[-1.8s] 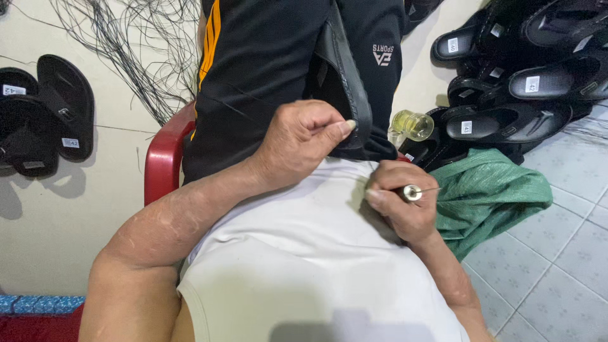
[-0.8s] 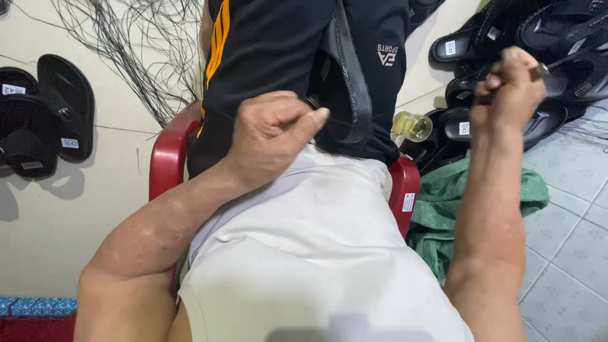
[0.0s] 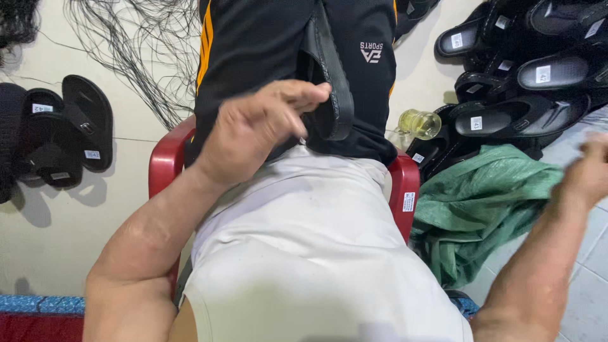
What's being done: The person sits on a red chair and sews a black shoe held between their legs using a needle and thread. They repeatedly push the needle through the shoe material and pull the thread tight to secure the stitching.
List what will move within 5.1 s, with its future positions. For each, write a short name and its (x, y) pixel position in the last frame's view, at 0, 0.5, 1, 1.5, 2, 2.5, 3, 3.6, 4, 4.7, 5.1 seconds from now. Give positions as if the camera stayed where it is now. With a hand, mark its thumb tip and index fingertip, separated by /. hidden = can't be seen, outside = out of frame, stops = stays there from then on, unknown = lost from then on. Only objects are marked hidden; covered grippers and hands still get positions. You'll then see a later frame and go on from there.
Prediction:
black sandal with stitched sole edge: (327, 76) (327, 76) (326, 75) (330, 49) (318, 53) (317, 66) (322, 73) stops
sewing awl with brass-capped handle: (461, 92) (403, 115) (380, 108) (375, 122) (402, 161) (366, 152) (355, 141) (349, 125) (348, 127) (354, 138) (382, 166)
black sewing thread: (370, 109) (345, 119) (358, 120) (373, 121) (389, 122) (252, 109) (225, 113) (225, 113) (238, 102) (228, 117) (278, 129)
left hand: (289, 122)/(304, 134) (314, 76)/(318, 95) (319, 80)/(321, 102) (330, 86)/(323, 104) (341, 149)/(336, 139) (71, 82)/(37, 59) (323, 138)/(316, 108) (321, 130)/(319, 107) (308, 130)/(305, 135) (315, 131)/(321, 128) (305, 116)/(306, 99)
right hand: (585, 138)/(585, 150) (389, 119)/(368, 123) (344, 97)/(347, 120) (338, 108)/(344, 128) (359, 131)/(357, 149) (361, 152)/(361, 135) (349, 143)/(344, 135) (344, 124)/(337, 123) (348, 128)/(341, 124) (348, 141)/(349, 135) (351, 164)/(365, 148)

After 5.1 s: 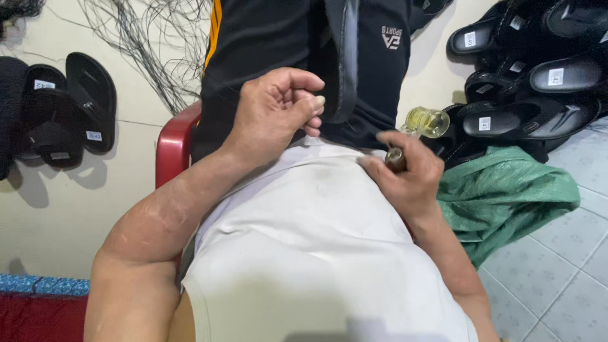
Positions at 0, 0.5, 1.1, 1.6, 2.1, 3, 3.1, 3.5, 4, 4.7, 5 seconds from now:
sewing awl with brass-capped handle: (395, 158) (399, 162) (377, 130) (557, 66) (516, 107) (404, 125) (410, 128) (370, 129) (371, 119) (357, 110) (361, 111)
black sewing thread: (291, 116) (357, 134) (241, 89) (420, 88) (286, 96) (252, 99) (243, 89) (282, 105) (245, 91) (245, 91) (224, 89)
left hand: (320, 102)/(321, 85) (333, 105)/(332, 114) (319, 131)/(318, 132) (311, 109)/(304, 112) (288, 106)/(262, 43) (343, 127)/(348, 125) (312, 114)/(311, 114) (130, 55)/(92, 37) (341, 127)/(334, 93) (331, 117)/(332, 98) (319, 114)/(326, 123)
right hand: (363, 155)/(378, 139) (360, 162)/(365, 163) (344, 131)/(335, 120) (526, 52)/(534, 58) (487, 97)/(487, 100) (363, 127)/(371, 141) (385, 133)/(378, 125) (366, 132)/(364, 120) (377, 123)/(366, 115) (357, 109)/(350, 108) (367, 113)/(357, 108)

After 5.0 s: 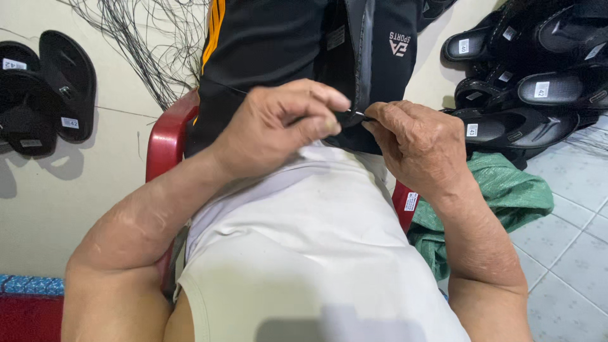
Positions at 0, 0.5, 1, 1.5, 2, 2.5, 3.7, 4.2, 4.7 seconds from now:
sewing awl with brass-capped handle: (371, 118) (367, 120) (398, 175) (405, 167) (456, 115) (504, 63) (424, 94) (402, 93) (380, 140)
black sewing thread: (233, 88) (249, 93) (239, 96) (242, 94) (314, 116) (408, 84) (440, 75) (385, 66) (442, 96)
left hand: (333, 122)/(338, 130) (335, 120)/(340, 115) (336, 99)/(335, 83) (344, 99)/(346, 109) (331, 123)/(330, 132) (331, 103)/(314, 125) (331, 86)/(330, 106) (347, 83)/(346, 102) (338, 120)/(333, 139)
right hand: (376, 120)/(367, 115) (369, 128)/(366, 119) (369, 167)/(384, 153) (359, 170)/(368, 179) (412, 136)/(395, 122) (456, 56)/(460, 56) (403, 94)/(394, 114) (367, 76)/(368, 99) (352, 122)/(355, 142)

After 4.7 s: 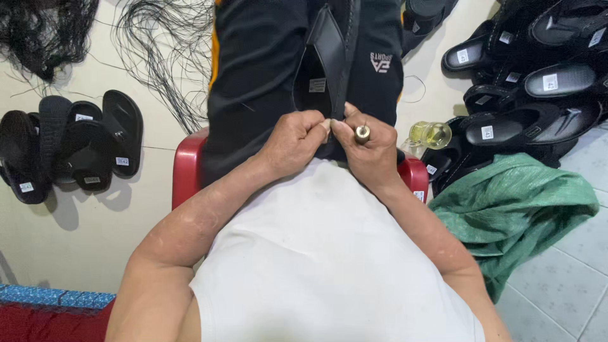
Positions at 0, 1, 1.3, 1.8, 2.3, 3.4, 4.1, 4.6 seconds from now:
black sandal with stitched sole edge: (328, 71) (325, 86) stops
sewing awl with brass-capped handle: (362, 133) (363, 153) (354, 151) (360, 147) (341, 139) (369, 158) (379, 153) (414, 148)
black sewing thread: (416, 89) (264, 134) (258, 133) (245, 131) (245, 131) (338, 141) (246, 134) (306, 143)
left hand: (327, 123)/(324, 140) (145, 113)/(126, 122) (321, 155)/(313, 127) (326, 146)/(327, 125) (325, 142)/(324, 124) (324, 142)/(332, 136) (330, 137)/(334, 143) (321, 144)/(322, 147)
right hand: (334, 119)/(340, 138) (360, 159)/(359, 141) (348, 160)/(349, 149) (362, 152)/(350, 151) (340, 141)/(332, 143) (368, 163)/(367, 155) (344, 161)/(346, 158) (383, 164)/(378, 162)

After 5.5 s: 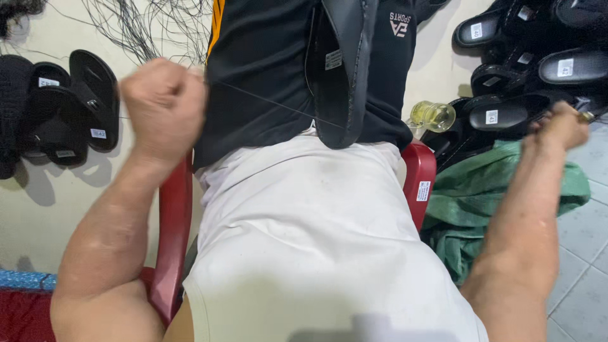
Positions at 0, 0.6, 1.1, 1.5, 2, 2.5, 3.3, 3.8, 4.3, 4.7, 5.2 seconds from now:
sewing awl with brass-capped handle: (583, 117) (409, 118) (412, 113) (410, 131) (373, 139) (376, 133) (356, 126) (354, 123) (356, 122) (380, 138) (395, 140)
black sewing thread: (275, 103) (239, 91) (236, 98) (283, 107) (262, 107) (240, 107) (240, 107) (312, 91) (234, 116) (344, 128) (232, 118)
left hand: (202, 72)/(179, 110) (314, 116)/(323, 133) (326, 118)/(321, 136) (226, 91)/(233, 85) (327, 139)/(312, 102) (345, 139)/(338, 109) (329, 138)/(316, 118) (299, 99)/(310, 89) (318, 122)/(323, 113) (328, 124)/(338, 118) (326, 122)/(333, 121)
right hand: (554, 104)/(562, 110) (387, 120)/(377, 118) (381, 119)/(387, 135) (408, 139)/(394, 123) (372, 147)/(367, 135) (382, 134)/(368, 134) (360, 126)/(351, 123) (347, 123)/(349, 118) (357, 124)/(350, 120) (382, 148)/(378, 139) (357, 140)/(364, 132)

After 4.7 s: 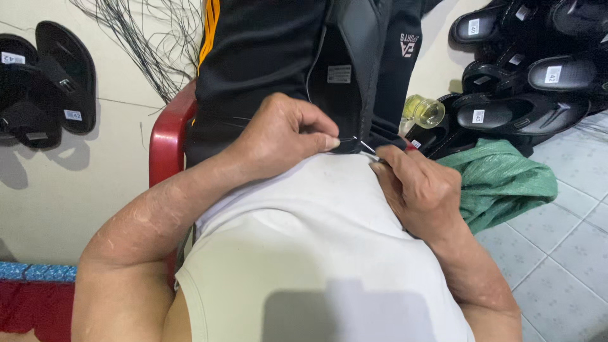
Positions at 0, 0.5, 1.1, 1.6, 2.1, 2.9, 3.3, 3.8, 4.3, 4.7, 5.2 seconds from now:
sewing awl with brass-capped handle: (379, 155) (394, 160) (393, 159) (444, 176) (381, 156) (542, 118) (425, 128) (422, 132) (380, 148) stops
black sewing thread: (344, 140) (230, 126) (237, 128) (366, 151) (229, 137) (306, 127) (435, 92) (382, 125) (278, 119) (249, 119) (249, 119)
left hand: (330, 139)/(340, 134) (328, 140)/(335, 137) (342, 130)/(341, 145) (338, 132)/(337, 139) (342, 155)/(340, 170) (191, 70)/(166, 45) (327, 152)/(338, 158) (345, 129)/(349, 139) (113, 71)/(87, 75) (352, 155)/(343, 119) (350, 148)/(343, 116)
right hand: (380, 165)/(378, 156) (357, 156)/(365, 149) (352, 152)/(357, 152) (395, 183)/(396, 180) (348, 155)/(341, 144) (511, 108)/(514, 112) (404, 131)/(383, 126) (379, 142)/(385, 157) (380, 154)/(380, 141) (383, 147)/(378, 141) (381, 147)/(377, 140)

